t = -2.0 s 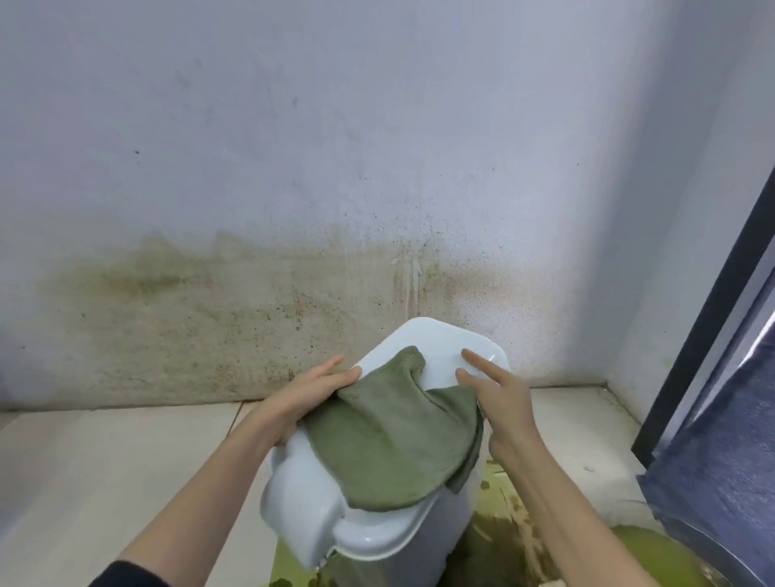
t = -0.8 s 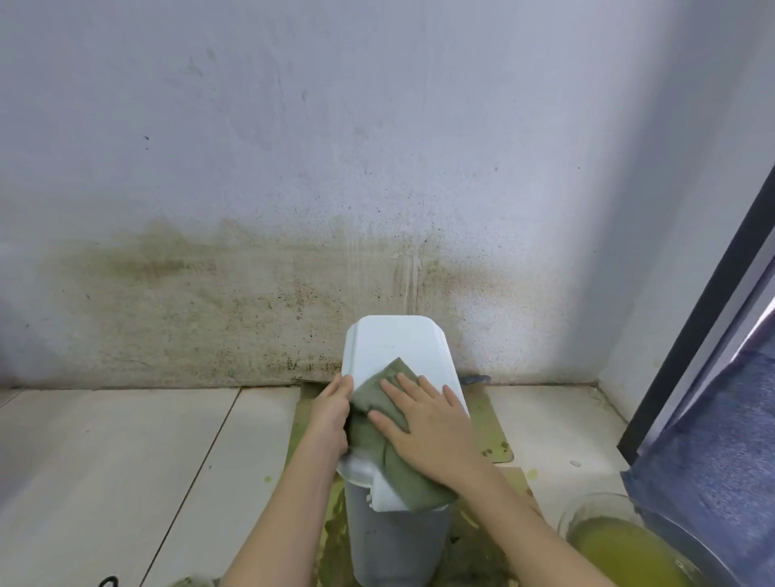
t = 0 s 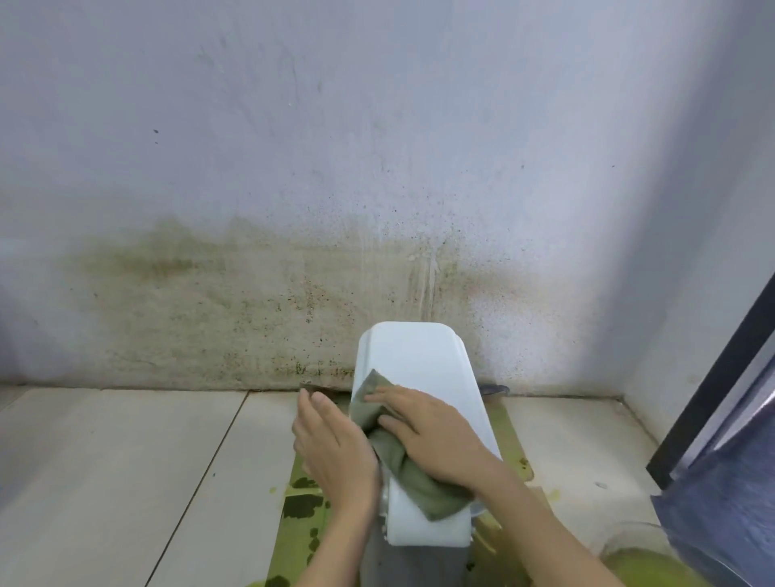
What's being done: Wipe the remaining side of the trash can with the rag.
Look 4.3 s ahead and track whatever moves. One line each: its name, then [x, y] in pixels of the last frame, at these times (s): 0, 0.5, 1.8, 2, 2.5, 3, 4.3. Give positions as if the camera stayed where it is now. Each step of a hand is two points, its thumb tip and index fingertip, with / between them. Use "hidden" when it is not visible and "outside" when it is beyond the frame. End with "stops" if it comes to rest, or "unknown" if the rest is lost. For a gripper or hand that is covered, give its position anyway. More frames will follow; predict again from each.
grey trash can with white lid: [421, 450] [421, 450] [421, 450] [421, 450] [417, 457] [415, 454] [413, 421]
olive green rag: [409, 450] [373, 353] [384, 509] [422, 483] [447, 402] [472, 436] [399, 380]
left hand: [314, 397]/[302, 385] [329, 394]/[318, 375] [350, 420]/[367, 395] [367, 419]/[362, 387] [400, 435]/[413, 409] [413, 449]/[415, 418] [420, 297]/[419, 294]
right hand: [380, 410]/[363, 393] [359, 333]/[367, 323] [366, 498]/[367, 480] [425, 439]/[420, 415] [449, 363]/[438, 357] [484, 387]/[472, 389] [396, 376]/[405, 343]

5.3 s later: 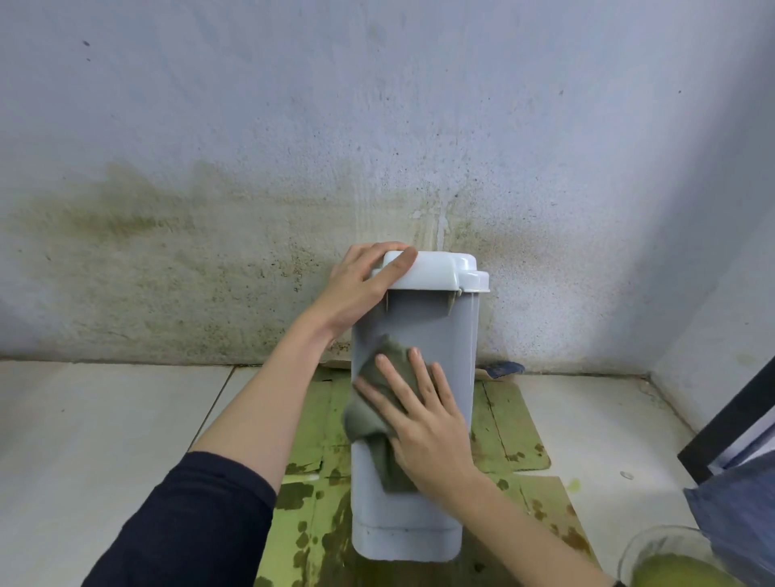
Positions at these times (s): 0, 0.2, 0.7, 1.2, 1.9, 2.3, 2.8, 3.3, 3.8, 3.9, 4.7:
grey trash can with white lid: [415, 402] [415, 402] [413, 405] [417, 391] [415, 383] [419, 383] [421, 386] [419, 381] [419, 395] [419, 399] [419, 402]
olive green rag: [385, 414] [365, 382] [370, 429] [399, 397] [356, 466] [379, 434] [429, 527] [449, 515] [455, 363] [452, 341] [387, 547]
left hand: [417, 247]/[420, 249] [372, 223]/[413, 255] [417, 261]/[418, 254] [433, 274]/[419, 250] [426, 275]/[415, 252] [434, 276]/[419, 252] [435, 281]/[421, 257] [432, 272]/[417, 251] [433, 279]/[421, 255] [434, 277]/[422, 255] [430, 289]/[419, 264]
right hand: [384, 411]/[363, 369] [367, 377]/[352, 344] [375, 423]/[360, 383] [409, 385]/[402, 346] [364, 479]/[351, 440] [374, 434]/[372, 386] [422, 525]/[438, 474] [454, 496]/[469, 478] [454, 348]/[484, 336] [449, 322]/[485, 305] [406, 543]/[375, 519]

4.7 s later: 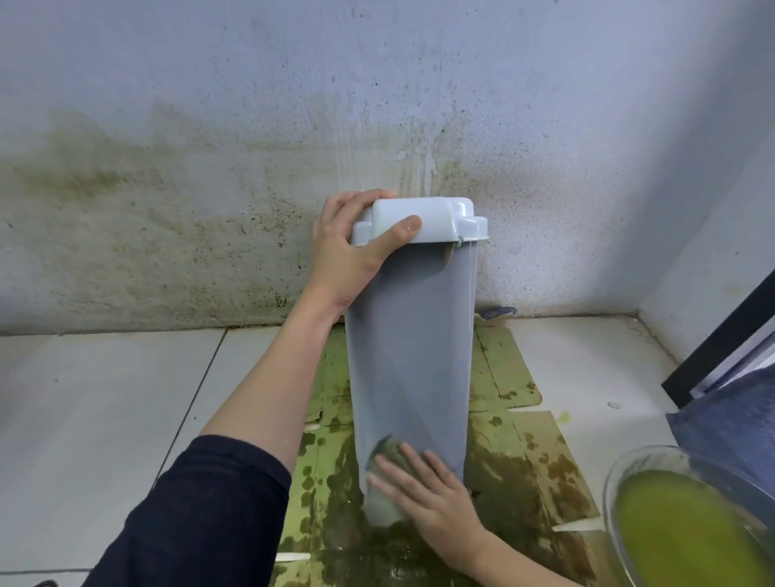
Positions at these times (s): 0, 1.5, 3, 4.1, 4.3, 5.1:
grey trash can with white lid: [412, 345] [418, 398] stops
olive green rag: [387, 481] [342, 525] [399, 266] [384, 465] [359, 468] [456, 416]
left hand: [417, 222]/[404, 198] [236, 351]/[250, 314] [322, 351]/[304, 310] [241, 372]/[298, 376] [228, 383]/[273, 377] [414, 377]/[392, 315]
right hand: [406, 476]/[374, 457] [340, 562]/[351, 513] [395, 241]/[411, 230] [360, 428]/[315, 379] [370, 487]/[319, 439] [464, 354]/[453, 334]

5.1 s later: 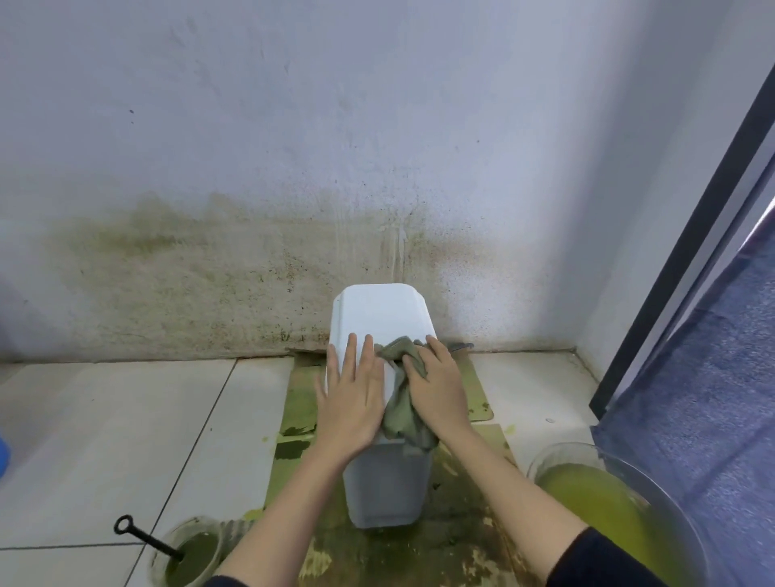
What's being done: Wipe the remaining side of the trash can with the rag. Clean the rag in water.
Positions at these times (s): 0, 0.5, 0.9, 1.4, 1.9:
olive green rag: [406, 393] [520, 388] [548, 435] [584, 506] [553, 551]
left hand: [378, 362]/[367, 330] [522, 361]/[526, 367] [558, 409]/[555, 408] [584, 475]/[591, 455] [576, 530]/[564, 515]
right hand: [409, 353]/[406, 345] [565, 334]/[523, 332] [585, 406]/[578, 409] [599, 487]/[636, 451] [571, 551]/[570, 548]

